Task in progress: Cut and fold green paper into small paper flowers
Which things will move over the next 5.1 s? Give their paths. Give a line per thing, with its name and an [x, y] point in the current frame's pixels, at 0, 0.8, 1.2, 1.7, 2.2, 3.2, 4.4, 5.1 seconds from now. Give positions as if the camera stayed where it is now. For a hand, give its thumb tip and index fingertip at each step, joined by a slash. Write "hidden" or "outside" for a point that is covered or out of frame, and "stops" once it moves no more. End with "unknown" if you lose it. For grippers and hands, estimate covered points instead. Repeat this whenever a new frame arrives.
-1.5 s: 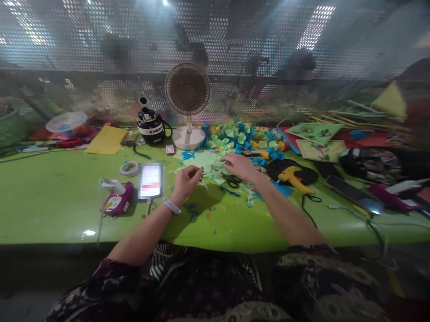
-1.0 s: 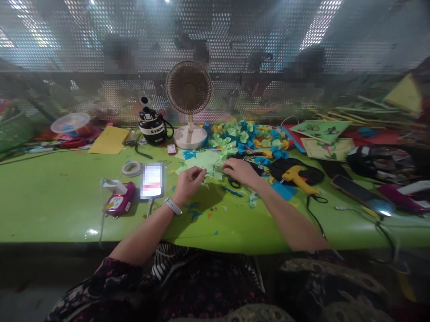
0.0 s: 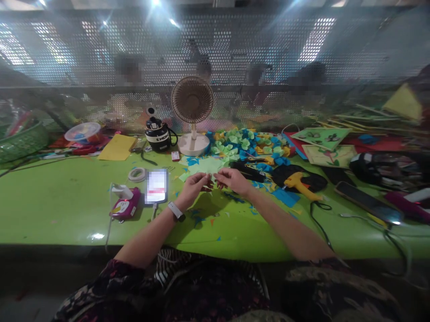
black-handled scissors: [234, 186] [234, 186] [232, 183] [231, 176] [223, 183] stops
light green paper piece: [213, 178] [208, 175] stops
left hand: [212, 176]/[210, 180] [210, 173]/[207, 179] [211, 174]/[207, 179] [208, 172]/[206, 178] [207, 170]/[204, 177] [208, 171]/[205, 178] [206, 170]/[204, 176] [205, 169]/[204, 176]
right hand: [211, 178]/[218, 181] [225, 175]/[228, 178] [238, 191]/[240, 187] [230, 182]/[236, 181] [220, 191]/[225, 189] stops

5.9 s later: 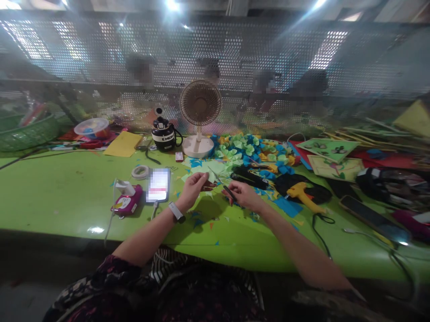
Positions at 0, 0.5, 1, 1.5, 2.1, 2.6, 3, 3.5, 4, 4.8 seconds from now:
black-handled scissors: [224, 186] [224, 186] [225, 186] [231, 181] [231, 180] [231, 185] stops
light green paper piece: [210, 177] [209, 176] [209, 176] [208, 179] [210, 180] [216, 185] [218, 185] [213, 213] stops
light green paper piece: hidden hidden hidden hidden hidden hidden hidden hidden [211, 170] [202, 169]
left hand: [210, 173]/[208, 180] [208, 172]/[206, 178] [209, 172]/[206, 178] [208, 173]/[207, 174] [208, 176]/[207, 177] [216, 182]/[209, 183] [217, 182]/[211, 185] [196, 164]/[195, 169] [198, 170]/[195, 169] [199, 185]/[197, 178]
right hand: [220, 193]/[229, 195] [220, 193]/[228, 196] [220, 193]/[228, 197] [226, 186]/[236, 189] [233, 188]/[237, 188] [233, 190]/[238, 189] [222, 185]/[222, 189] [220, 194]/[226, 199] [219, 193]/[226, 200] [203, 175]/[206, 175]

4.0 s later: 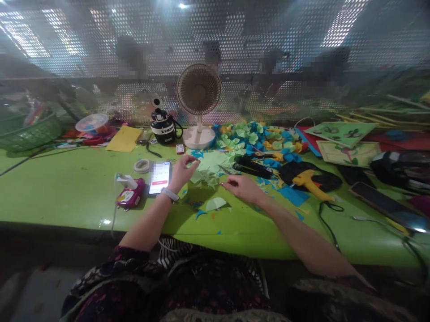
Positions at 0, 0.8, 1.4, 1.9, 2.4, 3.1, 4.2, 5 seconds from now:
light green paper piece: [212, 161] [203, 161] [211, 160] [214, 166] [211, 170] stops
left hand: [199, 162]/[196, 161] [201, 177]/[199, 169] [205, 173]/[201, 164] [212, 170]/[210, 164] [211, 166]/[211, 168] [214, 171]/[216, 174] [216, 177]/[219, 178] [216, 179]/[218, 178]
right hand: [221, 184]/[228, 190] [205, 167]/[208, 166] [220, 156]/[218, 154] [219, 168]/[218, 164] [218, 174]/[215, 170] [216, 171]/[219, 173] [216, 172]/[221, 175] [216, 170]/[224, 175]

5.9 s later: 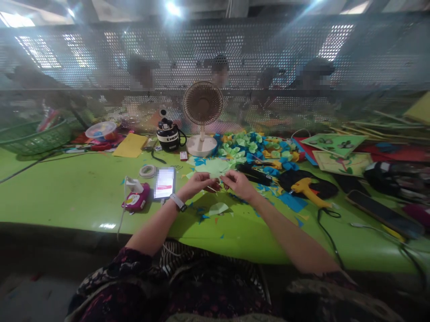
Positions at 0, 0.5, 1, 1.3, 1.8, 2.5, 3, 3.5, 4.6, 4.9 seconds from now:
left hand: [218, 180]/[216, 184] [216, 178]/[212, 181] [213, 171]/[212, 175] [216, 174]/[213, 179] [216, 178]/[210, 183] [218, 179]/[217, 173] [216, 179]/[216, 170] [217, 180]/[217, 169] [218, 185]/[218, 173] [218, 185]/[218, 171]
right hand: [219, 178]/[225, 183] [220, 175]/[226, 181] [220, 174]/[224, 180] [215, 182]/[218, 187] [219, 188]/[216, 183] [218, 183]/[216, 184] [218, 185]/[216, 184] [218, 179]/[222, 182] [216, 180]/[223, 182] [219, 177]/[225, 179]

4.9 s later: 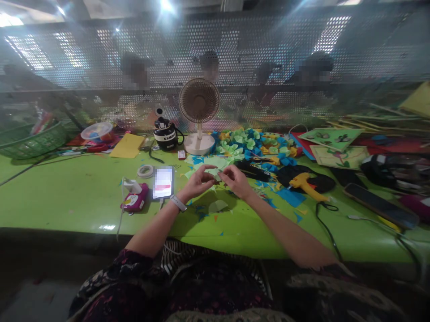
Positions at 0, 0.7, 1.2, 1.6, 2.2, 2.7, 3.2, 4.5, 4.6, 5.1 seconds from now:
black-handled scissors: hidden hidden hidden hidden [233, 179] [238, 180] [224, 177] [220, 179] stops
light green paper piece: [218, 175] [217, 176] [216, 176] [217, 177] [212, 173] [210, 170] [205, 166] stops
left hand: [217, 183]/[216, 169] [217, 182]/[215, 170] [219, 179]/[215, 184] [219, 178]/[214, 182] [213, 171]/[210, 176] [212, 169]/[208, 173] [206, 165]/[204, 168] stops
right hand: [217, 175]/[223, 177] [216, 176]/[222, 179] [216, 175]/[221, 180] [217, 175]/[222, 182] [237, 187]/[240, 181] [245, 188]/[247, 186] [218, 182]/[229, 180] [213, 185]/[222, 184] stops

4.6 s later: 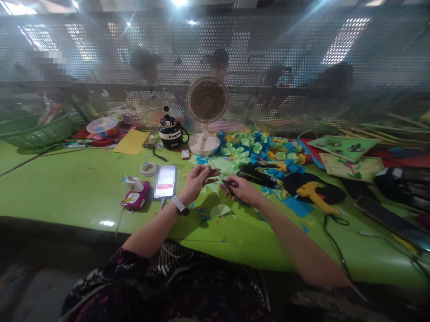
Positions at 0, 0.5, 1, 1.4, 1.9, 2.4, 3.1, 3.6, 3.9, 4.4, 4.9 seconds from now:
black-handled scissors: [225, 182] [224, 182] [224, 183] [224, 182] [224, 182] [224, 182] [231, 178] [236, 177] [238, 177] stops
right hand: [217, 188]/[226, 188] [217, 186]/[226, 188] [217, 186]/[226, 189] [217, 186]/[227, 189] [217, 185]/[227, 189] [218, 185]/[227, 189] [230, 183]/[237, 185] [235, 184]/[242, 185] [239, 184]/[243, 183] [239, 185]/[244, 183] [241, 186]/[246, 186]

